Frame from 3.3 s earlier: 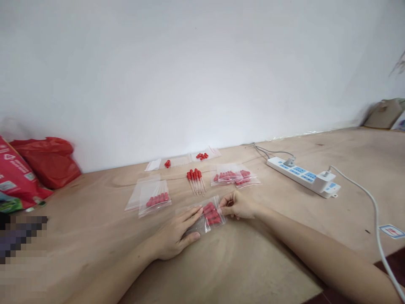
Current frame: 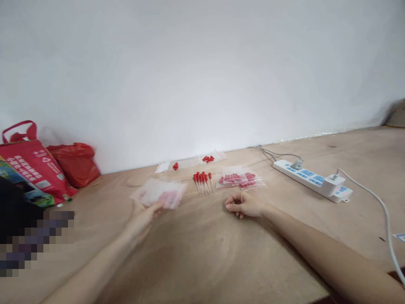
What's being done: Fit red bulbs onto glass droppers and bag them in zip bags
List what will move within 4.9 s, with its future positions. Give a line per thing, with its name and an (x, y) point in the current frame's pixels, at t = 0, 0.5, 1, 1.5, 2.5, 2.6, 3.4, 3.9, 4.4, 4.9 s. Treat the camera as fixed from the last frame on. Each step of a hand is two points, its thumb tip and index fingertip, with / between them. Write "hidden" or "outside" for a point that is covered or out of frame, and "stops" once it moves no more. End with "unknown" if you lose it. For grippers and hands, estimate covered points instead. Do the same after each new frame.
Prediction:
clear zip bag: (154, 193) (208, 226) (193, 222) (192, 221) (194, 223) (195, 223) (203, 226) stops
glass dropper with red bulb: hidden hidden (210, 181) (210, 181) (218, 189) (220, 191) (236, 195) (231, 200) (216, 212) (206, 226)
left hand: (163, 197)/(160, 189) (203, 257)/(212, 243) (207, 250)/(205, 221) (197, 232)/(202, 220) (198, 233)/(204, 221) (198, 234)/(205, 221) (206, 240)/(215, 224) (207, 239)/(215, 222) (205, 231)/(210, 211) (201, 228)/(207, 217)
right hand: (224, 209)/(227, 209) (223, 210)/(226, 209) (219, 189)/(219, 190) (215, 192)/(212, 191) (228, 202)/(224, 195) (236, 211)/(231, 200) (231, 195)/(230, 182) (229, 190)/(232, 185) (219, 209)/(222, 203) (222, 201)/(221, 196)

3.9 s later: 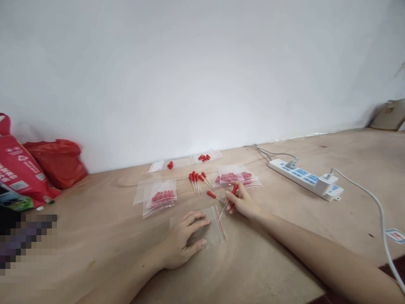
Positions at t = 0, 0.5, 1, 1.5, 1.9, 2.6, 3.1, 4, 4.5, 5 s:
glass dropper with red bulb: (228, 201) (213, 213) (203, 228) stops
glass dropper with red bulb: (218, 199) (218, 199) (218, 198) (232, 194) (227, 197) (206, 219) (201, 224) stops
glass dropper with red bulb: hidden hidden hidden hidden hidden hidden hidden (192, 186) (212, 193) (218, 193)
left hand: (203, 242)/(212, 224) (202, 234)/(207, 212) (198, 230)/(204, 219) (194, 237)/(203, 221) (194, 236)/(202, 220) (195, 235)/(202, 215) (195, 236)/(201, 216) (198, 185)/(194, 182) (212, 204)/(207, 198) (208, 201)/(203, 197)
right hand: (226, 191)/(229, 185) (216, 210)/(220, 203) (219, 201)/(218, 196) (231, 190)/(232, 175) (226, 193)/(232, 184) (213, 213)/(211, 217) (213, 218)/(213, 223) (216, 216)/(219, 217) (221, 194)/(221, 190) (229, 184)/(230, 186)

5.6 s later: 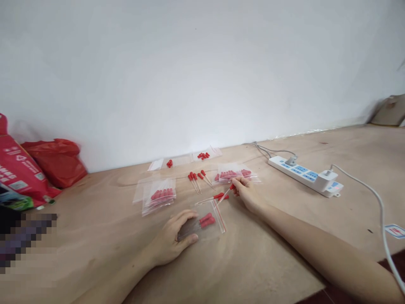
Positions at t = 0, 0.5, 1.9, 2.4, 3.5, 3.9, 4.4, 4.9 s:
glass dropper with red bulb: (225, 195) (206, 219) (203, 229) (203, 229) hidden hidden hidden hidden
glass dropper with red bulb: (215, 200) hidden (221, 191) (231, 194) (204, 215) hidden hidden hidden
glass dropper with red bulb: (211, 198) (211, 198) (211, 198) (211, 198) (211, 198) (214, 194) (227, 193) (224, 199)
right hand: (231, 178)/(232, 184) (212, 211)/(216, 207) (232, 186)/(234, 185) (240, 183)/(241, 184) (214, 205)/(213, 205) (224, 191)/(222, 191) (242, 187)/(241, 188) (238, 192)/(238, 194)

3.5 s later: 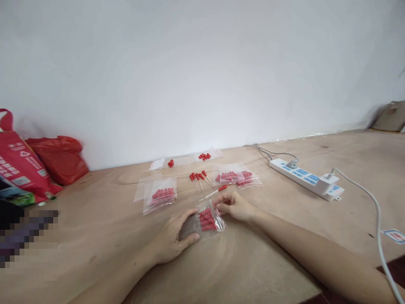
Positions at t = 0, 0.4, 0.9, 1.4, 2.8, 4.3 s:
glass dropper with red bulb: (215, 193) (217, 194) (230, 192) (228, 199) (231, 205) (206, 212)
right hand: (215, 205)/(214, 205) (224, 192)/(223, 192) (243, 188)/(242, 189) (239, 193)/(239, 195) (239, 200)/(238, 201) (212, 208)/(213, 207)

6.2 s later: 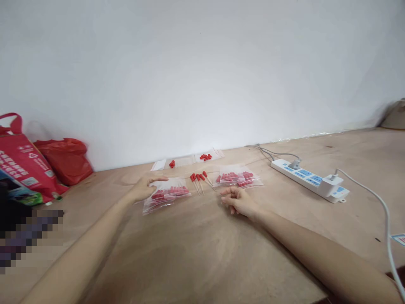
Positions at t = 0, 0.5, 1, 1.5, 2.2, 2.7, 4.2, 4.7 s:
clear zip bag: hidden (144, 188) (156, 241) (196, 218) (196, 218) (197, 219) (193, 219) (192, 218)
glass dropper with red bulb: hidden hidden hidden hidden (211, 187) (212, 191) (221, 187) (228, 196)
glass dropper with red bulb: hidden hidden (195, 183) (195, 183) (204, 191) (207, 195) stops
left hand: (156, 189)/(167, 182) (139, 193)/(135, 183) (140, 261)/(152, 249) (199, 211)/(198, 209) (208, 186)/(206, 182) (208, 212)/(211, 206) (207, 220)/(209, 202) (212, 226)/(209, 204)
right hand: (222, 200)/(222, 196) (222, 201)/(222, 197) (221, 204)/(217, 206) (221, 207)/(219, 210) (220, 209)/(217, 209) (225, 202)/(221, 202) (232, 174)/(232, 180) (222, 188)/(228, 193)

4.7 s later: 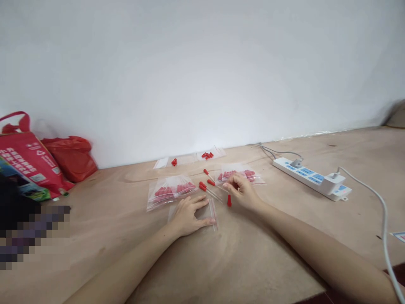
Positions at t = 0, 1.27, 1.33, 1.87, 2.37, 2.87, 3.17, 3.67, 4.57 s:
glass dropper with red bulb: (230, 193) (230, 197) (230, 197) (221, 205) (214, 209) (202, 215) (201, 220) stops
glass dropper with red bulb: (209, 192) (209, 192) (209, 192) (209, 192) (209, 192) (209, 192) (209, 192) (212, 192) (231, 191)
left hand: (214, 222)/(211, 201) (211, 213)/(211, 202) (211, 213)/(211, 202) (212, 213)/(211, 201) (192, 225)/(199, 212) (191, 228)/(200, 214) (191, 228)/(199, 213) (192, 228)/(197, 214) (191, 227)/(188, 223)
right hand: (224, 185)/(230, 190) (232, 198)/(232, 202) (232, 198)/(231, 202) (224, 209)/(221, 207) (220, 210)/(219, 211) (211, 214)/(217, 207) (214, 207)/(214, 205) (227, 196)/(226, 196) (231, 177)/(231, 181)

